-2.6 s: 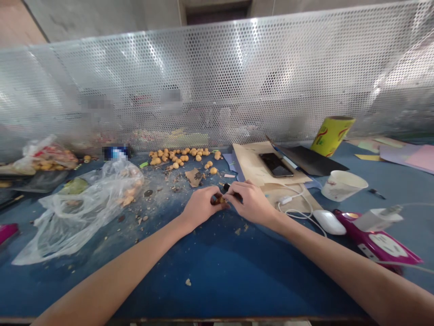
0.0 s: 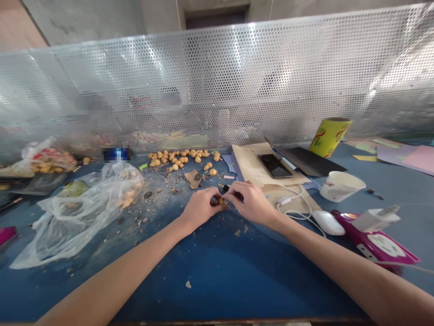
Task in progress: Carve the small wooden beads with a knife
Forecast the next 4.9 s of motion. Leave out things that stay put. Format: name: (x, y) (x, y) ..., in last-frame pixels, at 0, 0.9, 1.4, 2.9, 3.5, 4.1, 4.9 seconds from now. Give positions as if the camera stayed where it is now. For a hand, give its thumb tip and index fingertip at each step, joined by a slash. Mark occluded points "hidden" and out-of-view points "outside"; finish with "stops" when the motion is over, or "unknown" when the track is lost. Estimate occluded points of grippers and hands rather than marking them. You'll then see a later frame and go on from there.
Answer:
left hand: (228, 204)/(219, 203) (228, 204)/(219, 203) (230, 206)/(220, 203) (229, 208)/(223, 202) (225, 205)/(227, 199) stops
right hand: (226, 194)/(232, 200) (226, 195)/(232, 202) (230, 197)/(229, 202) (233, 199)/(226, 202) (233, 200)/(228, 203) (233, 200)/(228, 202) (261, 169)/(275, 163)

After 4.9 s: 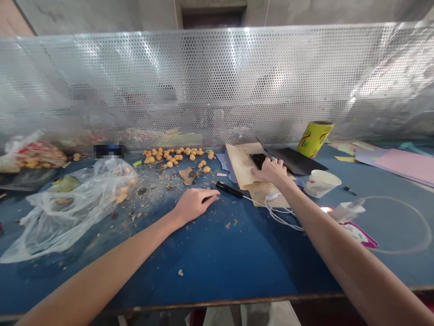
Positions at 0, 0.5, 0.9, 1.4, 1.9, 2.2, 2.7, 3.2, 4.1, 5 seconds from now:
left hand: (216, 198)/(221, 195) (217, 198)/(221, 195) (217, 198)/(221, 195) (217, 199)/(220, 195) (217, 198)/(220, 194) (215, 197)/(219, 193) (215, 197)/(219, 193) (217, 198)/(218, 192) (218, 198)/(214, 198) (220, 199)/(212, 199)
right hand: (253, 167)/(266, 162) (254, 169)/(271, 159) (254, 168)/(271, 159) (253, 169)/(271, 159) (254, 169)/(269, 162) (230, 179)/(228, 168) (222, 193)/(215, 194) (221, 192)/(217, 193) stops

